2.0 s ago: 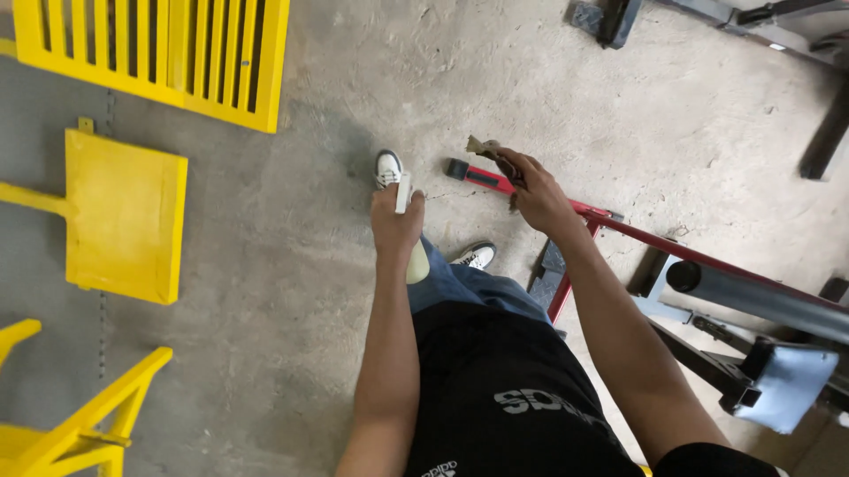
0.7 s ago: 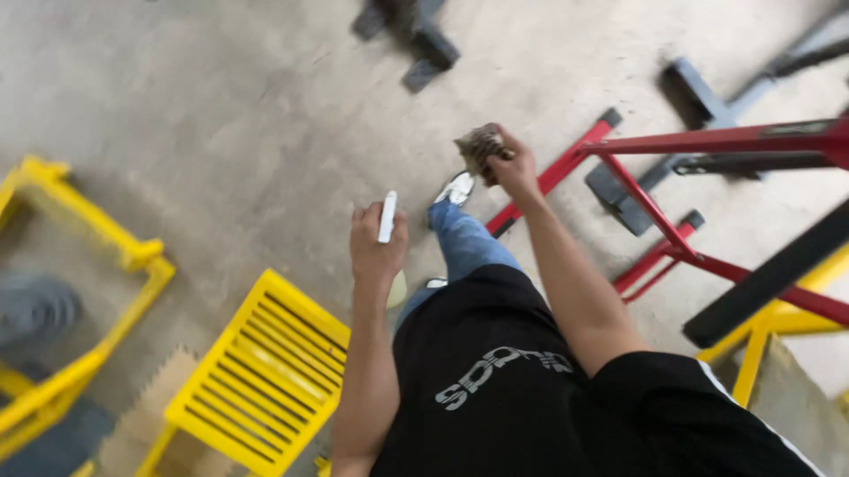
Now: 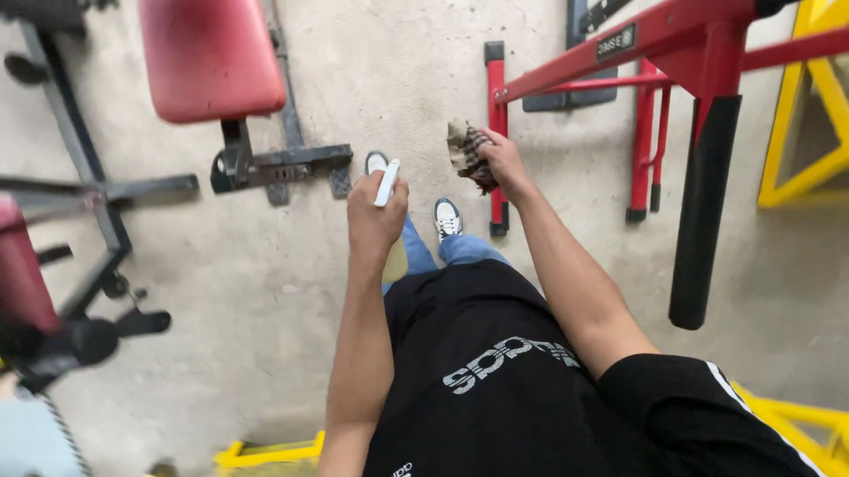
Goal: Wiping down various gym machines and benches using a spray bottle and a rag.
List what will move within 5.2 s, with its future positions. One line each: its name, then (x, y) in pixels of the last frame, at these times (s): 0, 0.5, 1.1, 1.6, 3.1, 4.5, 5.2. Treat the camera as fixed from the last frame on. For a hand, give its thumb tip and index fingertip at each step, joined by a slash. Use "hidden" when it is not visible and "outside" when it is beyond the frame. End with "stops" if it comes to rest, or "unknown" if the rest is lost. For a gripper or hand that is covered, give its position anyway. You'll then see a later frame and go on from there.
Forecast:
spray bottle with white trigger head: (390, 219) (421, 130) (436, 151) (455, 138) (447, 115) (454, 69) (467, 71)
brown checkered rag: (470, 154) (488, 153) (483, 146) (494, 157) (488, 126) (494, 87) (526, 94)
left hand: (401, 181)/(395, 185) (444, 113)/(436, 118) (446, 141)/(444, 142) (466, 130)/(465, 130) (459, 104)/(457, 108) (465, 58)/(465, 58) (482, 61)/(480, 59)
right hand: (481, 151)/(475, 127) (479, 153)/(499, 139) (481, 161)/(490, 140) (486, 170)/(503, 152) (474, 135)/(499, 125) (475, 90)/(480, 89) (511, 96)/(517, 89)

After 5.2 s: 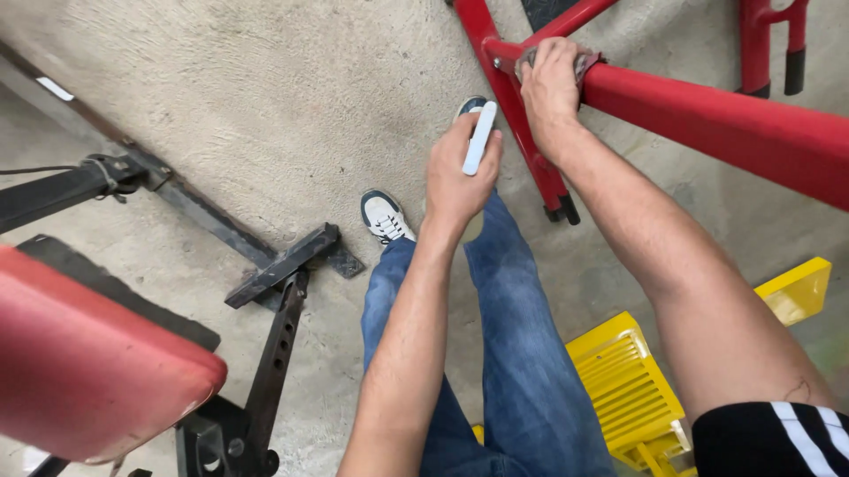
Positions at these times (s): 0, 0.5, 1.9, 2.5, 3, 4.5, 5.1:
spray bottle with white trigger head: (475, 164) (543, 309) hidden hidden hidden hidden hidden
brown checkered rag: (564, 64) (661, 86) hidden hidden hidden hidden hidden
left hand: (497, 133)/(488, 123) (593, 279)/(583, 254) unknown
right hand: (537, 82)/(541, 59) (627, 116)/(632, 77) unknown

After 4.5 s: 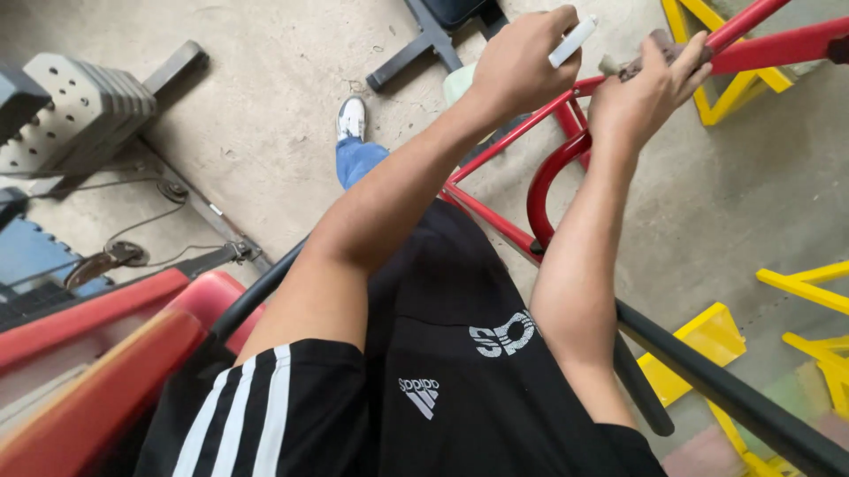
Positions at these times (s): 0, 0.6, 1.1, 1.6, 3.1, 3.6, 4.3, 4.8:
spray bottle with white trigger head: (520, 64) outside outside outside outside outside outside outside
brown checkered rag: (650, 60) outside outside (519, 88) (492, 52) (480, 68) (505, 77) (520, 83)
left hand: (574, 54)/(567, 37) outside outside outside outside outside (473, 11)/(471, 15) (458, 0)/(459, 8)
right hand: (620, 80)/(655, 32) (625, 2)/outside (578, 8)/outside (527, 76)/(548, 94) (481, 24)/(494, 33) (485, 68)/(484, 64) (505, 66)/(503, 72) (519, 84)/(514, 75)

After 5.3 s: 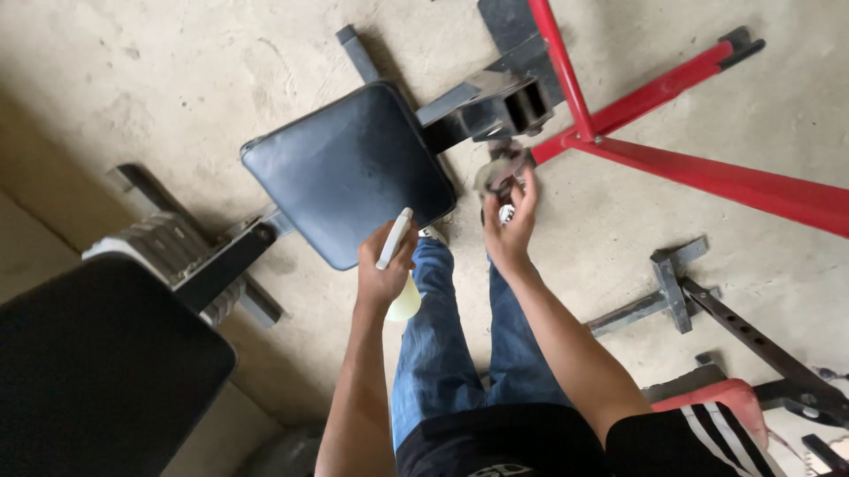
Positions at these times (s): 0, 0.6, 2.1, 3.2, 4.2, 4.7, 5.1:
spray bottle with white trigger head: (398, 262) (346, 290) (342, 362) outside outside outside outside
brown checkered rag: (503, 174) (393, 125) (298, 205) (387, 290) outside (124, 465) outside
left hand: (411, 234)/(415, 229) (354, 258)/(358, 251) (320, 337)/(330, 331) outside/(318, 475) outside outside outside
right hand: (492, 190)/(522, 161) (383, 174)/(371, 137) (308, 260)/(310, 241) (412, 283)/(380, 288) outside (179, 471)/(140, 472) outside

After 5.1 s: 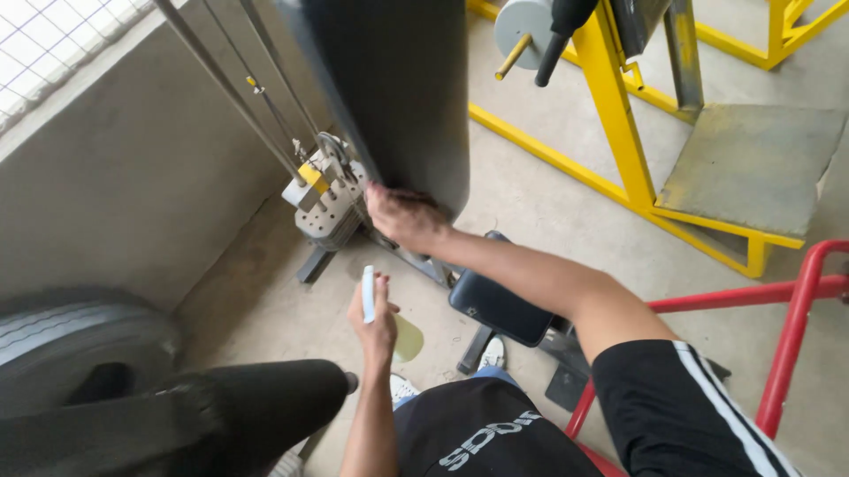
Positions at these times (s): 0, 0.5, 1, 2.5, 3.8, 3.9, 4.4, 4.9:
spray bottle with white trigger head: (385, 315) (408, 297) (379, 286) (414, 229) (431, 362) (431, 379) outside outside
brown checkered rag: (405, 207) (367, 147) (399, 213) (416, 138) (416, 220) (412, 241) (371, 404) (375, 402)
left hand: (380, 279)/(380, 273) (392, 268)/(385, 260) (360, 255)/(354, 244) (408, 198)/(395, 183) (419, 329)/(411, 324) (420, 344)/(412, 339) (350, 444)/(345, 432) (328, 455)/(328, 445)
right hand: (378, 218)/(377, 196) (364, 202)/(358, 171) (399, 234)/(391, 231) (409, 136)/(416, 86) (429, 248)/(415, 254) (425, 267)/(408, 272) (351, 389)/(326, 375) (361, 398)/(337, 397)

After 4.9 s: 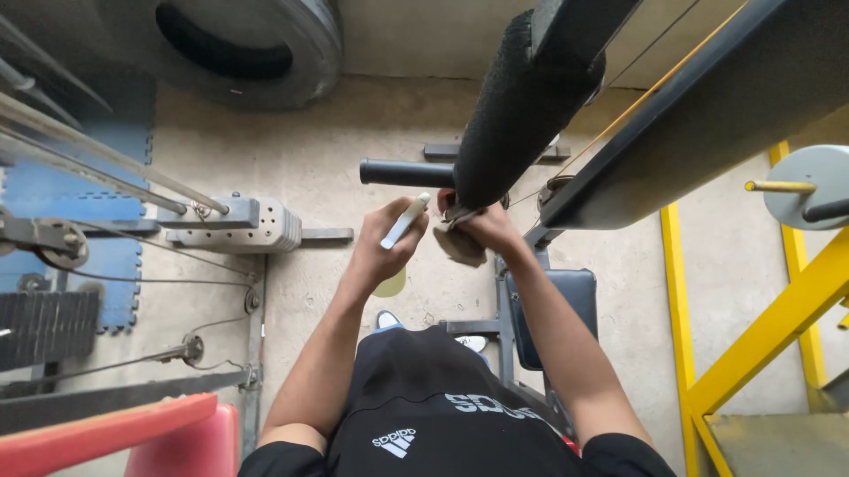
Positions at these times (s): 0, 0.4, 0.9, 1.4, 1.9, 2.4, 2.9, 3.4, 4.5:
spray bottle with white trigger head: (397, 245) (373, 235) (327, 231) (345, 227) (364, 239) (407, 250) (491, 260) (541, 262) (729, 290)
brown checkered rag: (458, 238) (446, 226) (375, 170) (416, 173) (482, 222) (458, 235) (547, 259) (593, 274) (733, 358)
left hand: (422, 218)/(424, 216) (396, 210)/(402, 205) (339, 198)/(343, 188) (359, 194)/(365, 185) (384, 207)/(391, 204) (438, 230)/(441, 230) (523, 251)/(525, 253) (575, 257)/(578, 255) (760, 307)/(770, 314)
right hand: (456, 225)/(443, 206) (457, 241)/(448, 204) (388, 178)/(395, 161) (386, 184)/(383, 158) (460, 236)/(436, 218) (472, 219)/(469, 199) (559, 267)/(554, 246) (603, 283)/(599, 265) (739, 369)/(757, 357)

